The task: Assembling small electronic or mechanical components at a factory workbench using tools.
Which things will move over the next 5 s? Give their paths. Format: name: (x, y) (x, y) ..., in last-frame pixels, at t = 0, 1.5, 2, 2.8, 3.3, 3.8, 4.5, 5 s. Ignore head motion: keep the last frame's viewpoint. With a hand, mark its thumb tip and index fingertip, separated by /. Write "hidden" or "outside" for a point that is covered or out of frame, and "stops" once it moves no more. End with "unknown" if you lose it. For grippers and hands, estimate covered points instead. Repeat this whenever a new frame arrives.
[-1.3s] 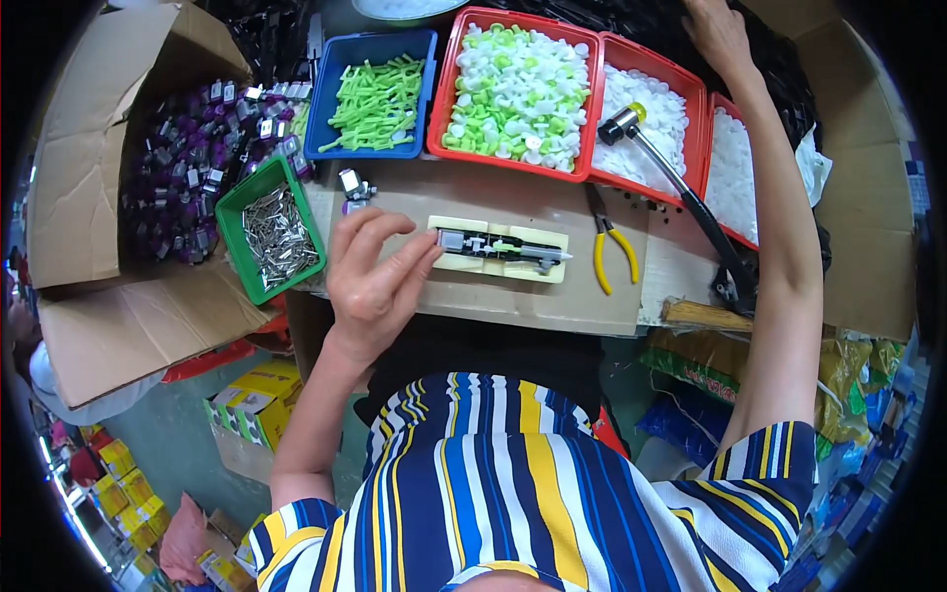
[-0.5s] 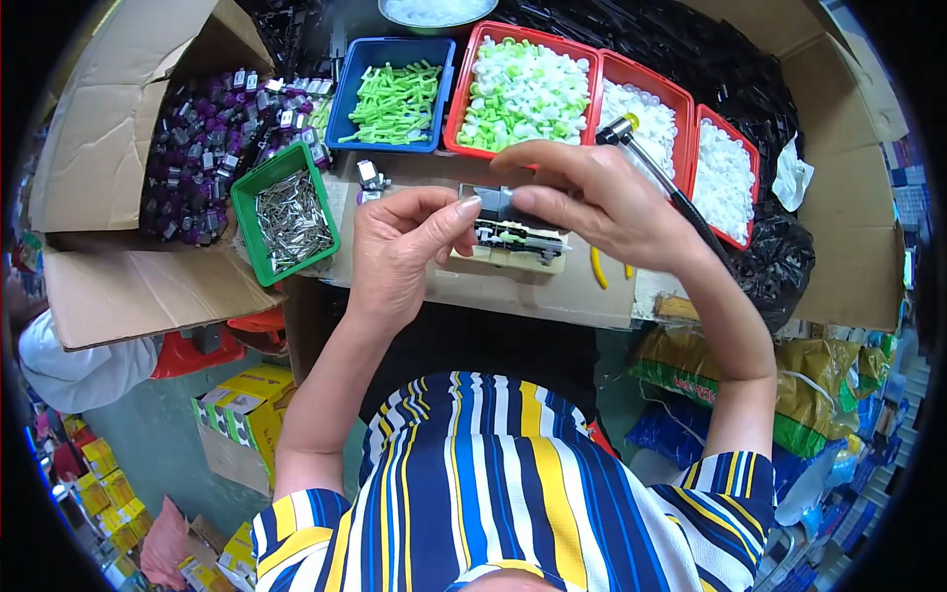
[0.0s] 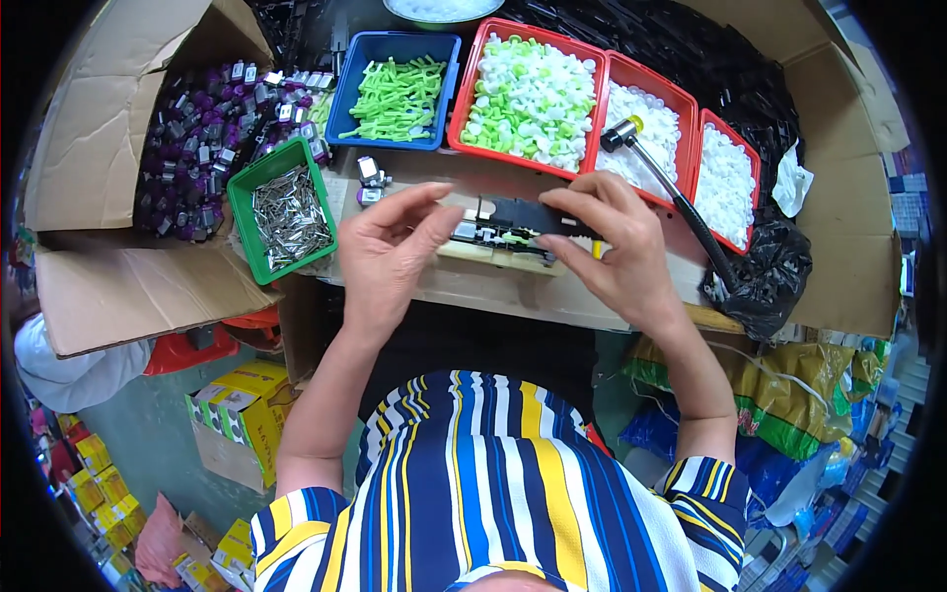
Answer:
black and yellow mallet: (676, 197) (676, 197) (691, 206) (647, 277) (593, 293) (597, 279) (570, 252) (583, 277)
black plastic cover shell: (542, 218) (511, 238) (510, 237) (511, 237) (511, 236) (501, 231) stops
left hand: (453, 211)/(450, 192) (507, 266)/(514, 244) (511, 268)/(511, 242) (507, 267)/(511, 240) (508, 267)/(511, 240) (514, 277)/(521, 241) (506, 275)/(516, 246) (488, 260)/(490, 232)
right hand: (550, 243)/(551, 201) (656, 217)/(664, 180) (700, 251)/(707, 221) (646, 327)/(657, 282) (612, 330)/(611, 291) (624, 324)/(618, 281) (601, 290)/(590, 245) (610, 311)/(615, 266)

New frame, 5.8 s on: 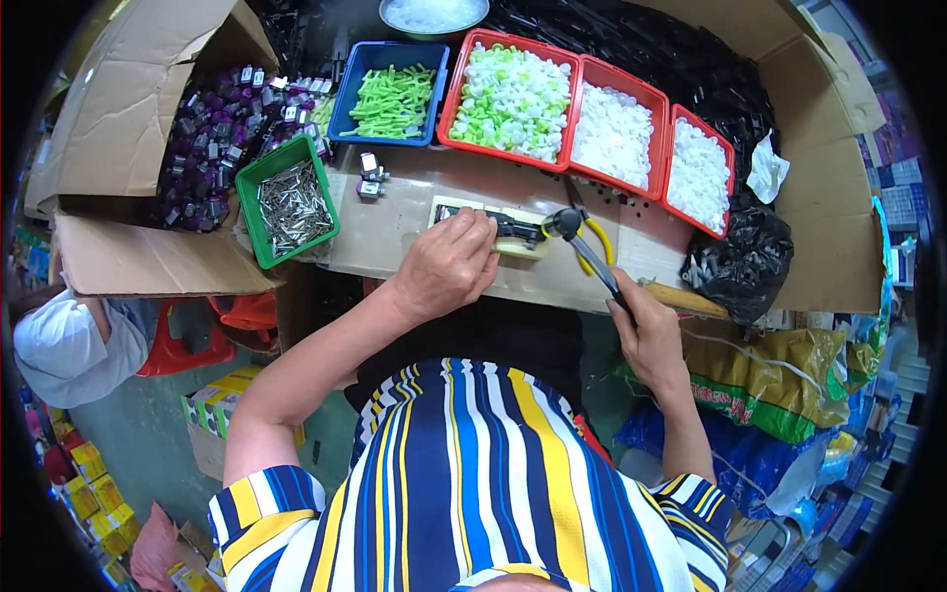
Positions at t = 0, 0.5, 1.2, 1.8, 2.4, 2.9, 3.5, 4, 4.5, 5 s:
black and yellow mallet: (596, 263) (580, 255) (646, 169) (660, 185) stops
yellow-handled pliers: (586, 225) (586, 225) (586, 225) (568, 243) (542, 212) (533, 227) (544, 250) (533, 241) (550, 320) (594, 226)
black plastic cover shell: (496, 223) (497, 220) (511, 223) (482, 189) (471, 211) (460, 223) (472, 242) (462, 234) (483, 333) (346, 303)
black housing with fitted mechanism: (499, 229) (500, 227) (513, 229) (487, 193) (473, 215) (463, 227) (474, 246) (465, 239) (485, 338) (348, 305)
left hand: (489, 255)/(490, 224) (490, 252)/(495, 220) (502, 235)/(505, 208) (492, 172)/(511, 177) (490, 227)/(496, 200) (484, 238)/(484, 201) (496, 262)/(494, 223) (485, 243)/(483, 213) (485, 350)/(510, 348) (350, 309)/(343, 297)
right hand: (613, 305)/(613, 268) (602, 297)/(599, 259) (668, 201)/(678, 177) (615, 243)/(614, 233) (574, 254)/(556, 226) (572, 256)/(547, 236) (557, 272)/(550, 255) (548, 271)/(543, 253) (567, 320)/(570, 310) (609, 249)/(608, 239)

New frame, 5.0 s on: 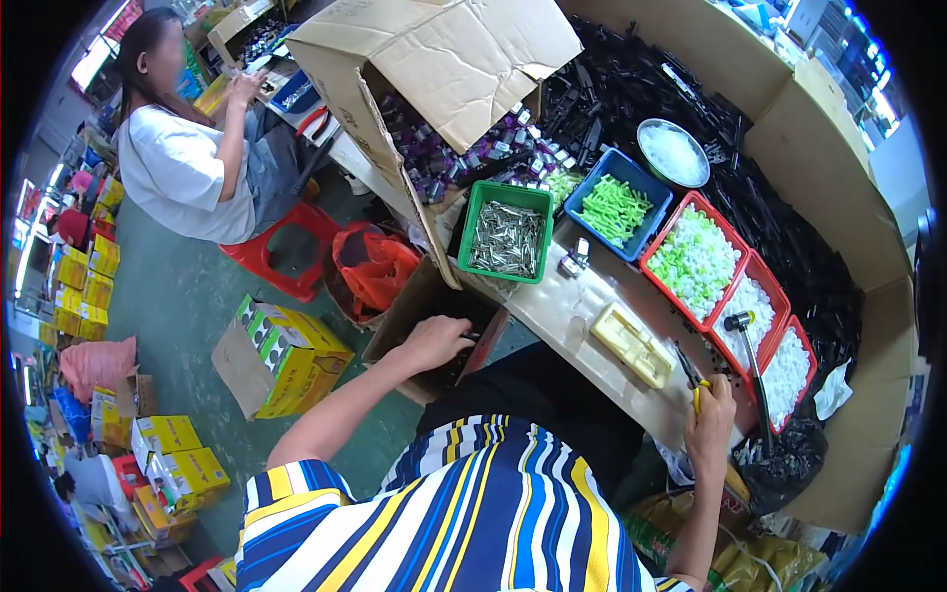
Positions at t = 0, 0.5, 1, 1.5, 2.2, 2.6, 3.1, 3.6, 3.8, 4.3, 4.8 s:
black plastic housing shell: hidden hidden hidden (598, 80) (616, 319) (633, 337) (634, 344) (633, 335) (639, 340) stops
purple and silver module: (570, 266) (570, 266) (570, 266) (570, 266) (570, 266) (570, 266) (570, 266) (570, 266) (570, 266) (587, 292) (605, 320)
left hand: (468, 342)/(467, 328) (489, 342)/(491, 314) (530, 342)/(526, 331) (527, 340)/(520, 331) (569, 351)/(576, 335) (598, 339)/(611, 320) (588, 361)/(606, 331) (582, 350)/(599, 315) (566, 344)/(575, 308) (550, 331)/(556, 301) (588, 315)/(594, 308)
right hand: (695, 406)/(699, 398) (709, 354)/(715, 331) (565, 121)/(568, 111) (594, 103)/(592, 58) (618, 338)/(632, 312) (635, 355)/(649, 329) (642, 370)/(652, 359) (635, 349)/(645, 330) (580, 295)/(583, 279) (567, 278)/(570, 268) (603, 335)/(614, 312)

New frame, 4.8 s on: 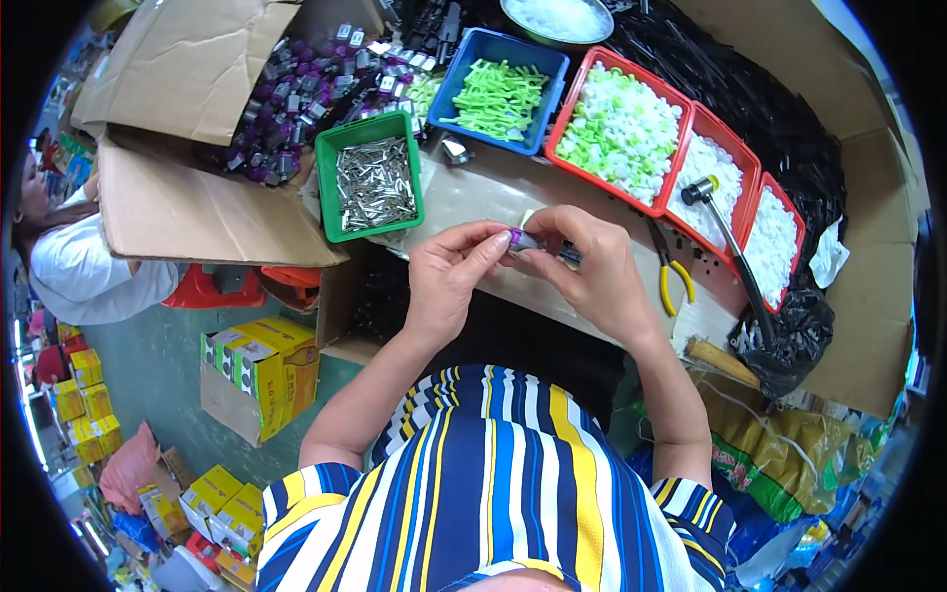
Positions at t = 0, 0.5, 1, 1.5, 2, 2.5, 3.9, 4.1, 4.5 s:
purple and silver module: (522, 240) (560, 230) (538, 234) stops
small white plastic gear: hidden hidden hidden hidden hidden (611, 165) (564, 229) (563, 231) (561, 236)
left hand: (501, 238)/(509, 225) (513, 231)/(520, 223) (526, 250)/(529, 230) (533, 269)/(536, 240) (391, 189)/(387, 177) (381, 172)/(377, 173) (549, 244)/(540, 231) stops
right hand: (527, 258)/(532, 226) (568, 249)/(574, 221) (550, 251)/(550, 229) (591, 193)/(594, 179) (605, 148)/(612, 144) (611, 160)/(614, 160) (572, 230)/(582, 223) unknown

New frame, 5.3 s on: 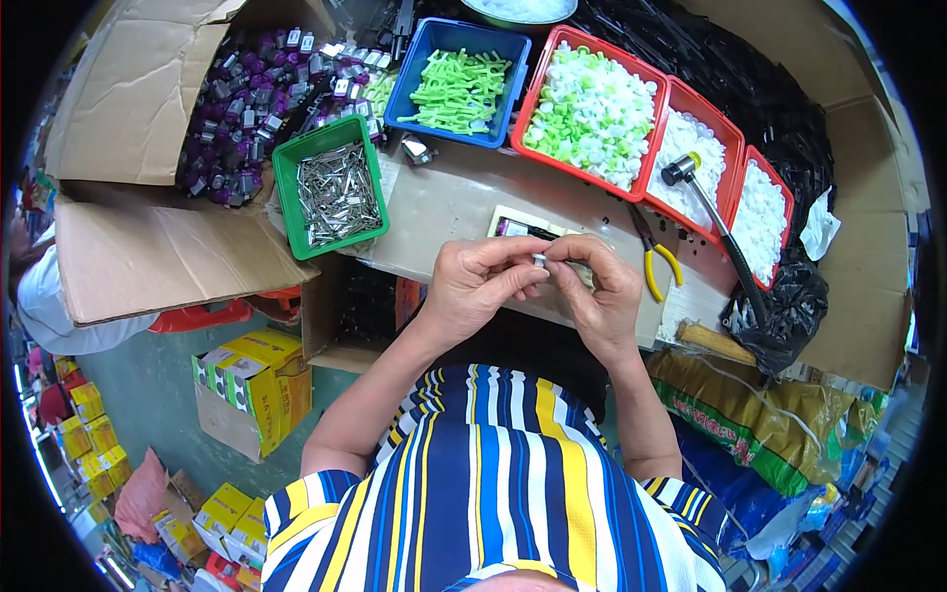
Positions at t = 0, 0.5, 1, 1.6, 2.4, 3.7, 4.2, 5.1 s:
small white plastic gear: (540, 260) (546, 247) (537, 242) stops
left hand: (536, 272)/(547, 243) (525, 270)/(527, 235) (522, 275)/(535, 249) (530, 275)/(537, 247) (355, 197)/(350, 184) (553, 271)/(554, 257) (559, 271)/(561, 265) (562, 270)/(560, 254)
right hand: (549, 264)/(552, 254) (560, 252)/(563, 242) (550, 244)/(553, 235) (552, 243)/(555, 236) (662, 176)/(668, 172) (581, 248)/(584, 240) (583, 265)/(586, 258) (582, 265)/(587, 256)

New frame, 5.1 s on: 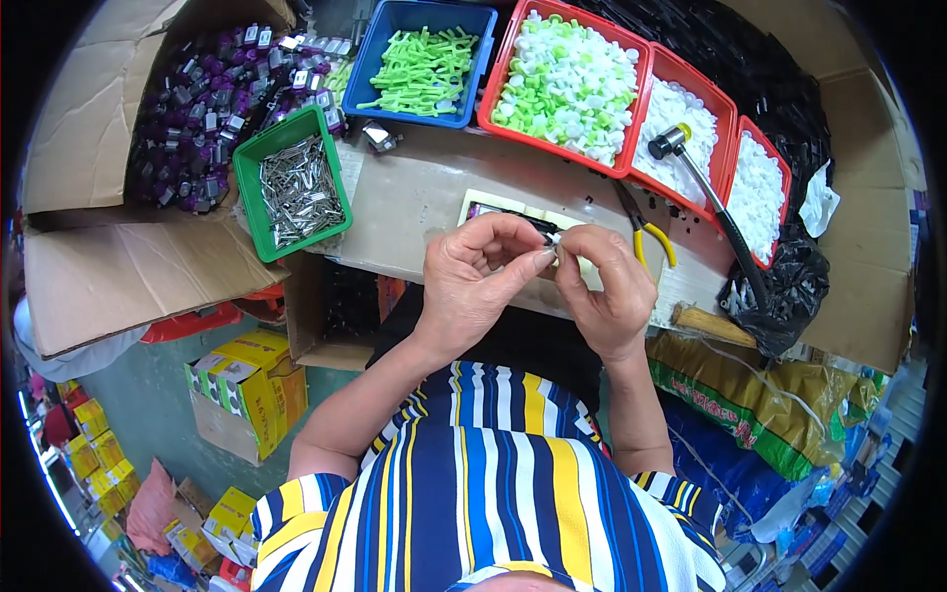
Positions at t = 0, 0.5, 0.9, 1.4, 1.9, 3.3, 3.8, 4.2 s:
small white plastic wheel: (555, 240) (543, 254) (533, 252) (532, 236) (521, 232) stops
small metal pin: (553, 249) (544, 257) (535, 255) (532, 239) (523, 235) hidden hidden hidden
small white plastic piece: hidden hidden hidden hidden hidden hidden (748, 206) (605, 242)
small metal pin: hidden hidden hidden hidden hidden hidden (316, 189) (362, 192)
left hand: (542, 256)/(539, 239) (537, 264)/(546, 236) (533, 268)/(542, 232) (511, 252)/(507, 219) (506, 266)/(515, 243) (338, 198)/(332, 173) (305, 191)/(301, 184) (351, 199)/(347, 189)
right hand: (565, 250)/(569, 240) (555, 269)/(556, 255) (550, 263)/(549, 254) (542, 242)/(546, 233) (537, 236)/(540, 229) (737, 200)/(742, 197) (751, 207)/(755, 203) (613, 256)/(617, 248)

